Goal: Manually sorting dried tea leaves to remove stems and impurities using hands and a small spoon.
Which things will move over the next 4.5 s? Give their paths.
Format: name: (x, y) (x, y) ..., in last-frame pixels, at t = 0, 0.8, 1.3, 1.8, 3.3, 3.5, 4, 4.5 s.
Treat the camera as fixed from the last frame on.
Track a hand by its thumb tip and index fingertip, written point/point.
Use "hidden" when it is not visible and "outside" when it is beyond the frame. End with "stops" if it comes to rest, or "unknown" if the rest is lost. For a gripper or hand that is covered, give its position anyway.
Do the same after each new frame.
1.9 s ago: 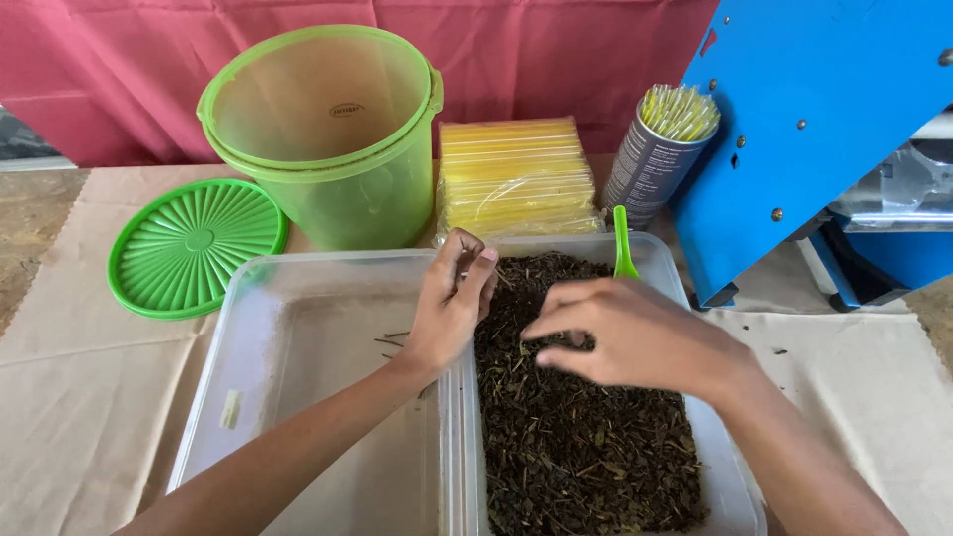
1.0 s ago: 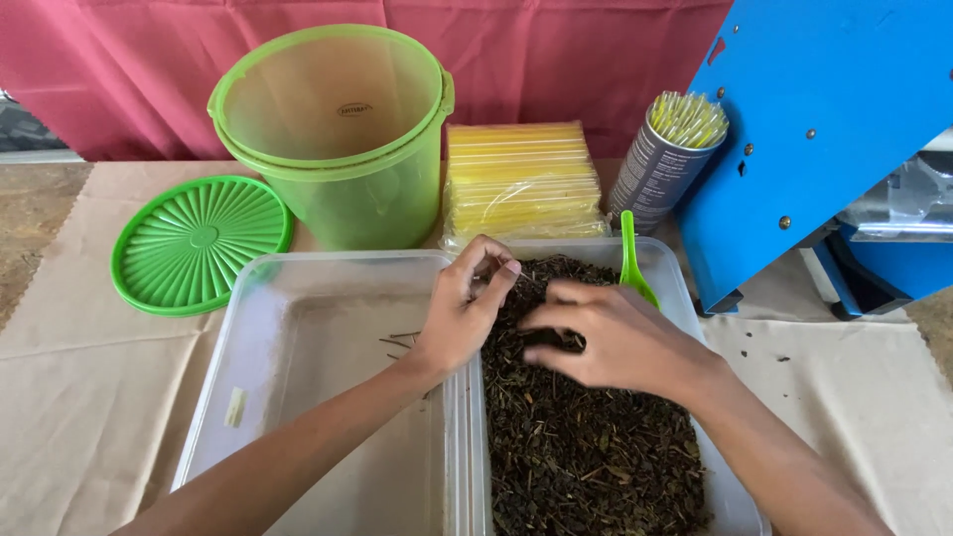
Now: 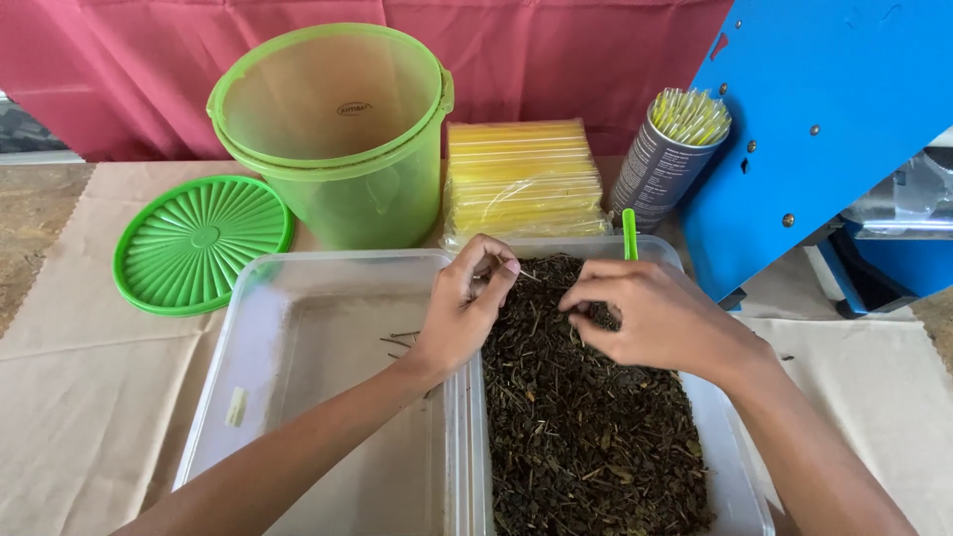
small bunch of thin tea stems: (521, 271) (533, 280) (551, 286) (549, 289) (537, 283) (542, 277) (543, 285) (548, 291)
left hand: (509, 266)/(515, 266) (525, 275)/(527, 275) (548, 289)/(551, 279) (549, 291)/(554, 279) (540, 285)/(545, 273) (534, 283)/(539, 272) (533, 291)/(539, 284) (542, 295)/(548, 281)
right hand: (576, 323)/(564, 312) (579, 303)/(571, 293) (571, 292)/(555, 287) (567, 297)/(550, 289) (573, 327)/(569, 326) (581, 328)/(572, 326) (580, 306)/(566, 299) (567, 305)/(555, 297)

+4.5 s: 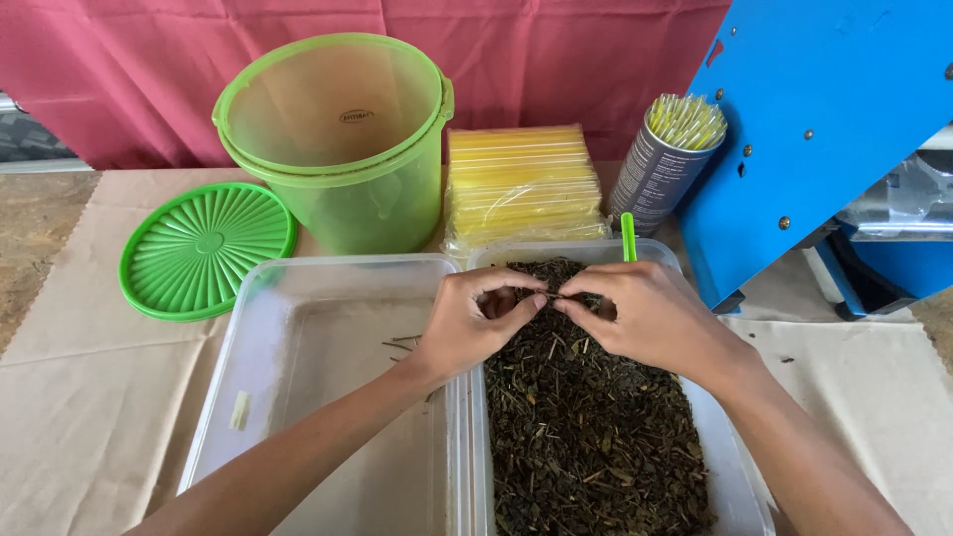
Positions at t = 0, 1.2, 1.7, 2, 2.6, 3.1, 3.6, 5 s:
small bunch of thin tea stems: (548, 295) (538, 305) (544, 302) (543, 286) (531, 273) stops
left hand: (541, 298)/(547, 284) (542, 315)/(547, 303) (540, 309)/(554, 297) (534, 292)/(545, 281) (527, 280)/(532, 278) (525, 279)/(529, 278) (522, 283)/(529, 277) (517, 279)/(529, 273)
right hand: (566, 308)/(555, 301) (563, 317)/(544, 305) (565, 310)/(552, 312) (577, 287)/(565, 271) (607, 291)/(589, 285) (569, 332)/(553, 303) (583, 291)/(554, 265) (573, 309)/(564, 302)

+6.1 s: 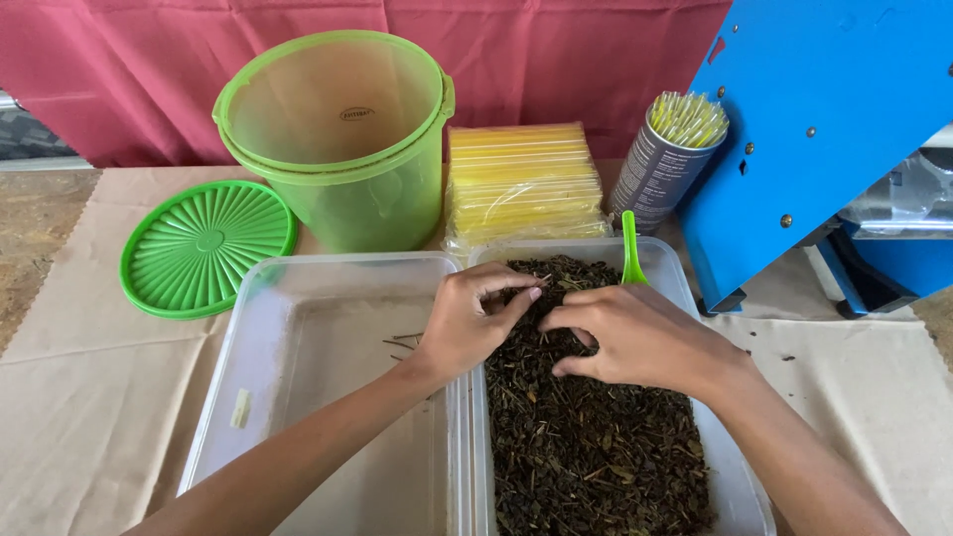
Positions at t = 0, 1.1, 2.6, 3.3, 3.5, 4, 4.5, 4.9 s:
small bunch of thin tea stems: (542, 281) (542, 282) (541, 283) (540, 282) (541, 283) (544, 299) (541, 292) (448, 337)
left hand: (533, 290)/(545, 278) (534, 289)/(542, 281) (534, 292)/(542, 284) (531, 295)/(542, 287) (531, 296)/(542, 288) (535, 303)/(551, 294) (536, 302)/(551, 285) (447, 343)/(454, 333)
right hand: (557, 364)/(555, 342) (587, 285)/(574, 283) (591, 277)/(564, 258) (597, 290)/(582, 285) (590, 296)/(578, 284) (560, 308)/(539, 296) (556, 296)/(542, 287) (453, 336)/(441, 338)

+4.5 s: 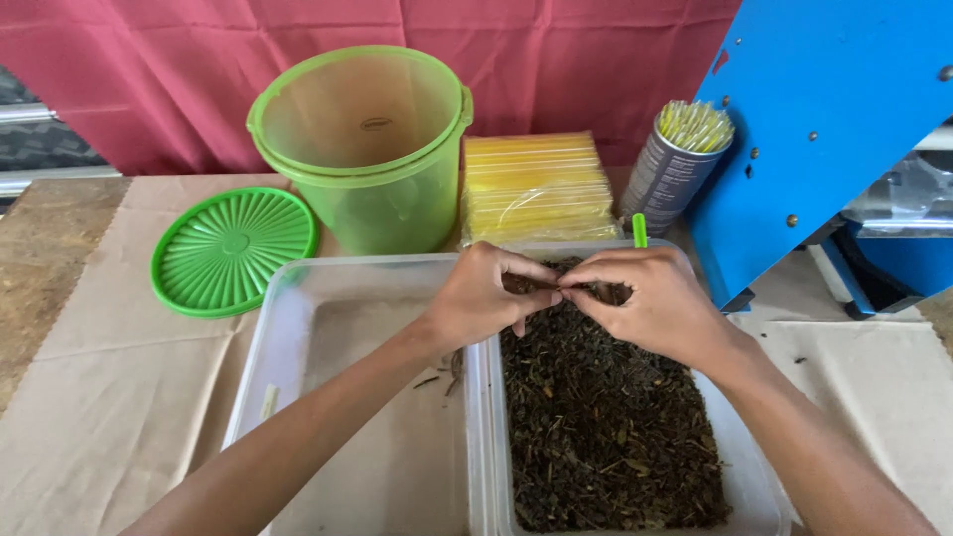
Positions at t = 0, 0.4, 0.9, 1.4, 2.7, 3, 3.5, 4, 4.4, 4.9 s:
small bunch of thin tea stems: (557, 287) (469, 331) (452, 342) (539, 316) (514, 281) (511, 273) (554, 266) (556, 279) (560, 286) (567, 286)
left hand: (552, 297)/(566, 281) (467, 337)/(473, 327) (459, 346)/(459, 338) (539, 317)/(543, 315) (546, 258)/(530, 297) (544, 244)/(522, 289) (552, 262)/(558, 266) (554, 283)/(559, 277) (557, 289)/(564, 282) (554, 290)/(565, 284)
right hand: (571, 291)/(558, 282) (474, 328)/(462, 330) (458, 343)/(444, 340) (547, 315)/(536, 314) (561, 300)/(557, 286) (550, 305)/(549, 292) (573, 276)/(564, 267) (611, 307)/(582, 285) (602, 292)/(592, 288) (586, 286)/(579, 284)

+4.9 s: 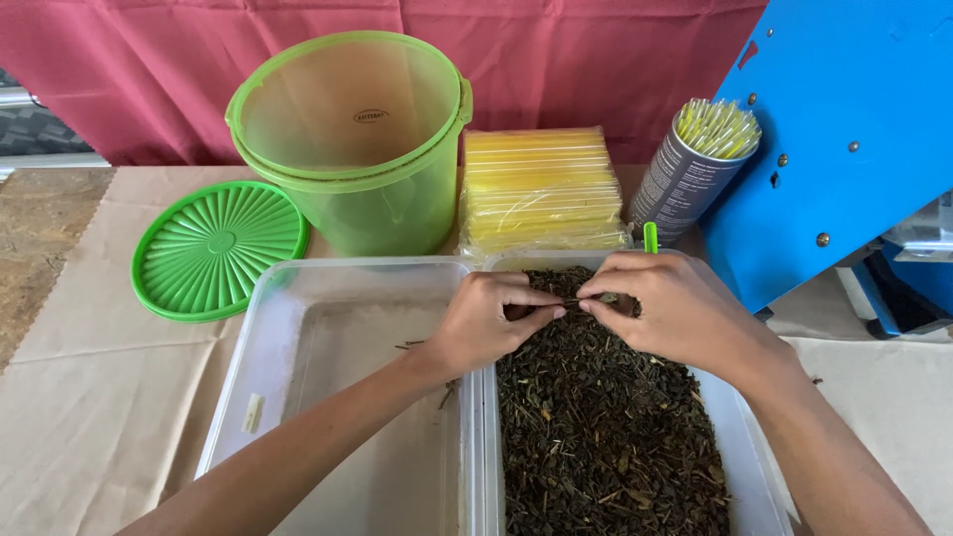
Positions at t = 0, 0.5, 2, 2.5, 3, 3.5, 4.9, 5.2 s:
green plastic spoon: (651, 240) (651, 240) (651, 240) (652, 283) (646, 265) (657, 277) (629, 298) (627, 304)
left hand: (556, 308)/(568, 302) (559, 309)/(563, 303) (561, 311)/(560, 306) (561, 309)/(557, 304) (567, 320)/(560, 311) (563, 318)/(554, 320) (541, 289)/(539, 312) (541, 289)/(535, 315)
right hand: (591, 306)/(584, 301) (588, 308)/(583, 310) (640, 290)/(620, 270) (636, 290)/(642, 280) (637, 242)/(672, 256) (660, 252)/(678, 256) (621, 278)/(614, 285) (618, 268)/(627, 280)

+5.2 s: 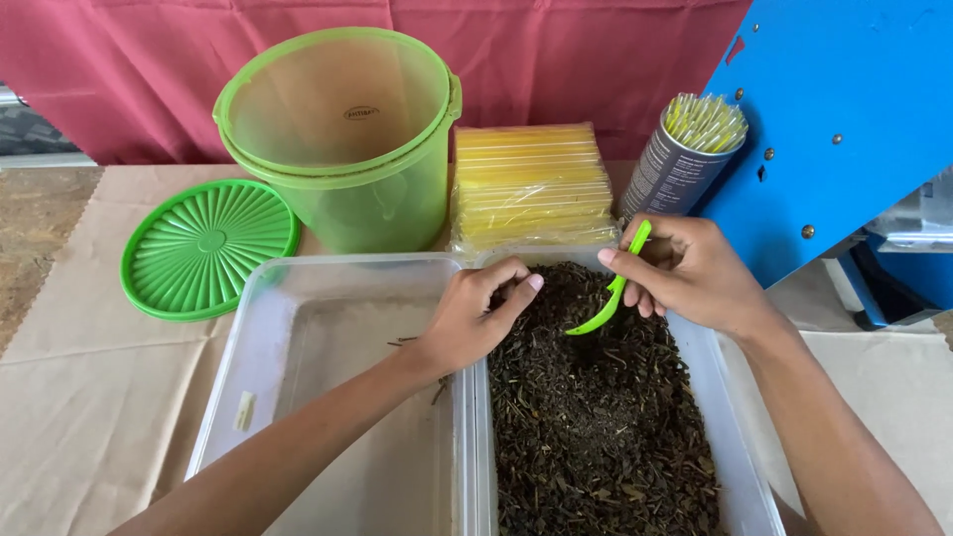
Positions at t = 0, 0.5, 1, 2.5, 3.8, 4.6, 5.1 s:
green plastic spoon: (614, 295) (605, 379) (579, 514) (606, 331) (593, 417) (600, 295) (647, 257)
left hand: (531, 282)/(524, 308) (536, 281)/(531, 301) (538, 284)/(533, 304) (512, 258)/(524, 299) (520, 263)/(527, 302) (504, 255)/(502, 293) (541, 295)/(550, 283)
right hand: (607, 261)/(615, 273) (590, 363)/(597, 380) outside/(582, 521) (626, 346)/(601, 330) (610, 418)/(591, 416) (616, 300)/(596, 299) (665, 276)/(632, 243)

